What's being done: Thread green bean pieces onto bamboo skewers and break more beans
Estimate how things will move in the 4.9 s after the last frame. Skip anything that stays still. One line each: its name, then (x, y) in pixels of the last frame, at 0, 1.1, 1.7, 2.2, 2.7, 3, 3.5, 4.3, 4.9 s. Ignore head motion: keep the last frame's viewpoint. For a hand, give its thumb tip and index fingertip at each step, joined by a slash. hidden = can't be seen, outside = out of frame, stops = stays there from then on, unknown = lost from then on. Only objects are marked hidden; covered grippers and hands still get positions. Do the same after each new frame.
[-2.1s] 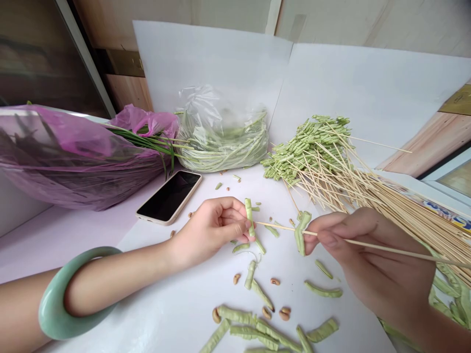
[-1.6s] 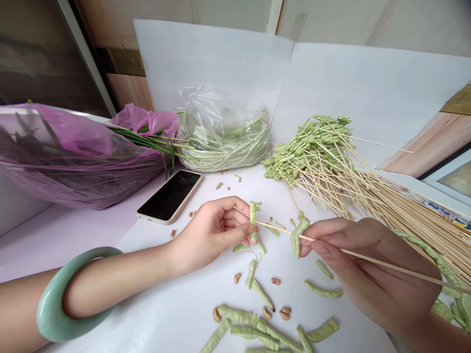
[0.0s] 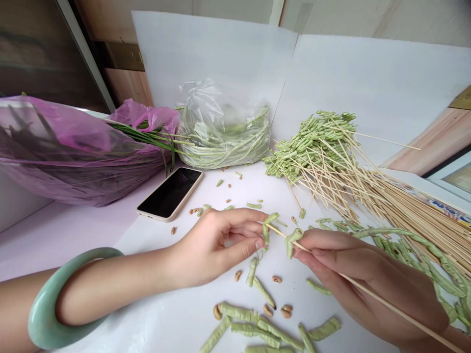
bamboo skewer: (353, 281) (360, 263) (356, 266) (354, 271) (350, 280) (347, 294) (349, 298) (357, 245) (353, 264)
green bean piece: (292, 242) (296, 232) (301, 237) (297, 241) (293, 247) (289, 253) (277, 245) (300, 222) (306, 244)
green bean piece: (268, 227) (288, 229) (293, 232) (290, 236) (285, 242) (281, 246) (273, 242) (293, 219) (296, 239)
green bean piece: hidden (226, 212) (255, 212) (253, 217) (254, 222) (255, 228) (269, 239) (288, 218) (287, 236)
green bean piece: (238, 313) (238, 313) (238, 313) (238, 313) (238, 313) (238, 313) (238, 313) (238, 307) (253, 222)
left hand: (264, 245)/(272, 225) (220, 210)/(227, 214) (255, 222)/(257, 215) (261, 232)/(259, 218) (260, 234)/(258, 221) (262, 238)/(263, 223) (269, 256)/(295, 247) (234, 318)/(241, 331) (265, 229)/(256, 222)
right hand: (308, 256)/(305, 265) (314, 239)/(314, 252) (318, 245)/(310, 255) (316, 253)/(304, 253) (310, 259)/(312, 271) (303, 262)/(309, 283) (295, 257)/(300, 279) (316, 226)/(320, 236) (324, 248)/(315, 251)

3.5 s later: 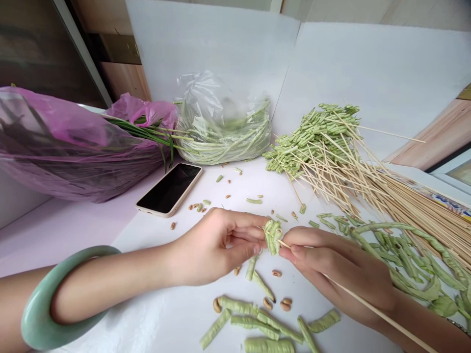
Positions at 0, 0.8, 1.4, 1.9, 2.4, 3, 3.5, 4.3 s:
bamboo skewer: (350, 292) (359, 239) (355, 258) (351, 265) (350, 284) (355, 268) (364, 236) (359, 258)
green bean piece: (277, 239) (301, 217) (306, 238) (301, 241) (292, 246) (289, 232) (309, 211) (298, 231)
green bean piece: (273, 236) (294, 214) (296, 233) (291, 236) (283, 240) (282, 228) (301, 208) (289, 226)
green bean piece: (269, 233) (289, 213) (287, 231) (282, 233) (275, 235) (276, 225) (294, 205) (282, 223)
green bean piece: (238, 306) (237, 300) (252, 217) (252, 218) (251, 221) (268, 221) (286, 201) (273, 220)
green bean piece: (268, 346) (268, 346) (268, 346) (268, 346) (268, 346) (268, 346) (265, 344) (248, 212)
left hand: (269, 251)/(296, 241) (234, 311)/(241, 324) (265, 224)/(256, 216) (265, 226)/(254, 217) (272, 233)/(249, 223) (264, 234)/(269, 214) (256, 340)/(245, 329) (253, 214)/(255, 210)
right hand: (295, 251)/(300, 274) (317, 220)/(321, 230) (325, 242)/(316, 245) (329, 243)/(325, 254) (312, 258)/(312, 274) (309, 238)/(303, 249) (323, 215)/(320, 225) (317, 236)/(306, 242)

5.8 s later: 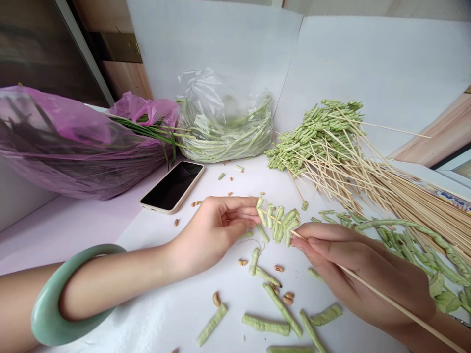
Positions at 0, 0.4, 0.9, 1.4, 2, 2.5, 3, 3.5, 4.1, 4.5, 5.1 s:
bamboo skewer: (353, 276) (353, 277) (370, 244) (369, 200) (357, 212) (356, 216) (356, 210) (361, 199) (359, 199) (356, 204) (347, 217)
green bean piece: (290, 230) (290, 228) (300, 218) (305, 199) (287, 214) (279, 225) (279, 215) (293, 192) (293, 193) (294, 196) (288, 205)
green bean piece: (283, 226) (283, 223) (291, 215) (298, 198) (280, 216) (272, 226) (272, 216) (287, 192) (287, 193) (287, 195) (281, 204)
green bean piece: (277, 222) (278, 219) (285, 213) (289, 198) (272, 217) (265, 226) (264, 216) (280, 192) (281, 193) (280, 194) (273, 204)
green bean piece: (269, 217) (273, 215) (280, 211) (284, 198) (266, 216) (259, 225) (259, 217) (276, 191) (276, 192) (275, 193) (267, 203)
green bean piece: (261, 211) (268, 211) (276, 209) (279, 198) (260, 215) (253, 222) (254, 216) (271, 192) (270, 193) (269, 195) (261, 202)
green bean piece: (266, 325) (266, 325) (266, 325) (266, 325) (266, 325) (266, 325) (266, 325) (266, 325) (264, 239) (244, 196) (244, 198)
left hand: (256, 223)/(271, 209) (263, 240)/(275, 210) (263, 246)/(280, 209) (258, 229)/(255, 206) (269, 224)/(261, 215) (270, 231)/(260, 217) (266, 211)/(260, 207) (273, 319)/(277, 317) (264, 242)/(271, 247) (255, 201)/(250, 195) (258, 206)/(244, 203)
right hand: (301, 241)/(304, 256) (300, 242)/(304, 259) (313, 226)/(312, 236) (318, 197)/(327, 204) (301, 212)/(307, 215) (293, 223)/(301, 227) (302, 210)/(298, 216) (318, 190)/(319, 194) (319, 191)/(321, 197) (318, 195)/(322, 200) (314, 208)/(316, 213)

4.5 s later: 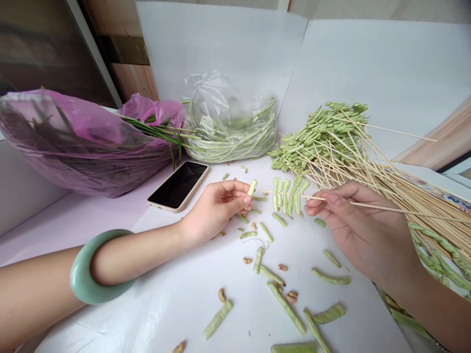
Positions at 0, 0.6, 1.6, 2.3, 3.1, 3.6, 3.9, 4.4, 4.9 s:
bamboo skewer: (361, 204) (351, 217) (350, 220) (353, 218) (354, 221) (349, 207) (331, 175) (314, 177) (412, 92)
green bean piece: (299, 196) (293, 205) (286, 210) (283, 214) (278, 217) (270, 200) (257, 182) (254, 180) (383, 38)
green bean piece: (292, 195) (286, 204) (279, 209) (276, 214) (272, 217) (265, 200) (252, 183) (249, 181) (377, 33)
green bean piece: (286, 194) (279, 203) (272, 208) (270, 215) (266, 216) (260, 200) (247, 183) (244, 181) (374, 28)
green bean piece: (280, 193) (273, 202) (267, 207) (264, 213) (261, 214) (255, 199) (243, 183) (240, 181) (372, 22)
green bean piece: (275, 194) (268, 201) (262, 207) (258, 210) (256, 211) (250, 197) (239, 182) (236, 180) (369, 17)
green bean piece: (249, 195) (250, 197) (253, 205) (253, 209) (252, 210) (245, 195) (234, 180) (231, 177) (365, 13)
left hand: (260, 200)/(255, 195) (264, 205)/(250, 202) (269, 214)/(251, 205) (271, 222)/(249, 213) (275, 227)/(247, 216) (267, 199)/(257, 207) (255, 181)/(246, 194) (256, 179)/(244, 191) (267, 189)/(255, 179)
right hand: (323, 195)/(327, 200) (319, 207)/(321, 213) (309, 212)/(309, 217) (307, 214)/(309, 219) (301, 216)/(300, 224) (326, 198)/(315, 199) (373, 173)/(372, 171) (387, 178)/(377, 181) (444, 147)/(425, 152)

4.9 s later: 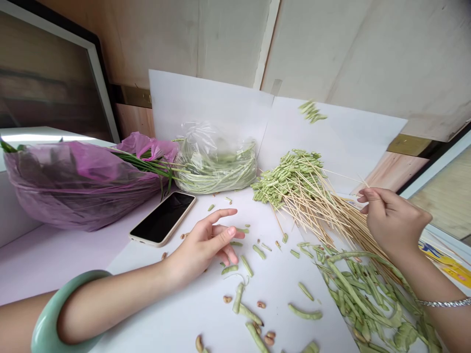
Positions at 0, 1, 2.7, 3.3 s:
left hand: (243, 226)/(237, 213) (250, 230)/(240, 228) (238, 233)/(238, 238) (239, 231)/(233, 239)
right hand: (369, 191)/(360, 194) (368, 192)/(368, 199) (368, 231)/(371, 234) (369, 243)/(372, 245)

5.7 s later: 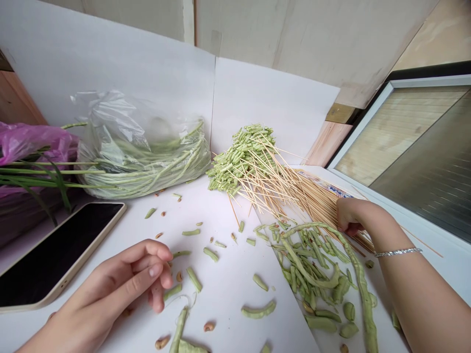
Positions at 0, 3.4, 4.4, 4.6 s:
bamboo skewer: hidden (256, 238) (247, 231) (249, 239)
left hand: (172, 262)/(172, 266) (164, 316)/(182, 280) (163, 331)/(193, 293) (164, 331)/(194, 293)
right hand: (327, 221)/(330, 220) (223, 259)/(237, 266) (200, 264)/(217, 278) (202, 268)/(219, 284)

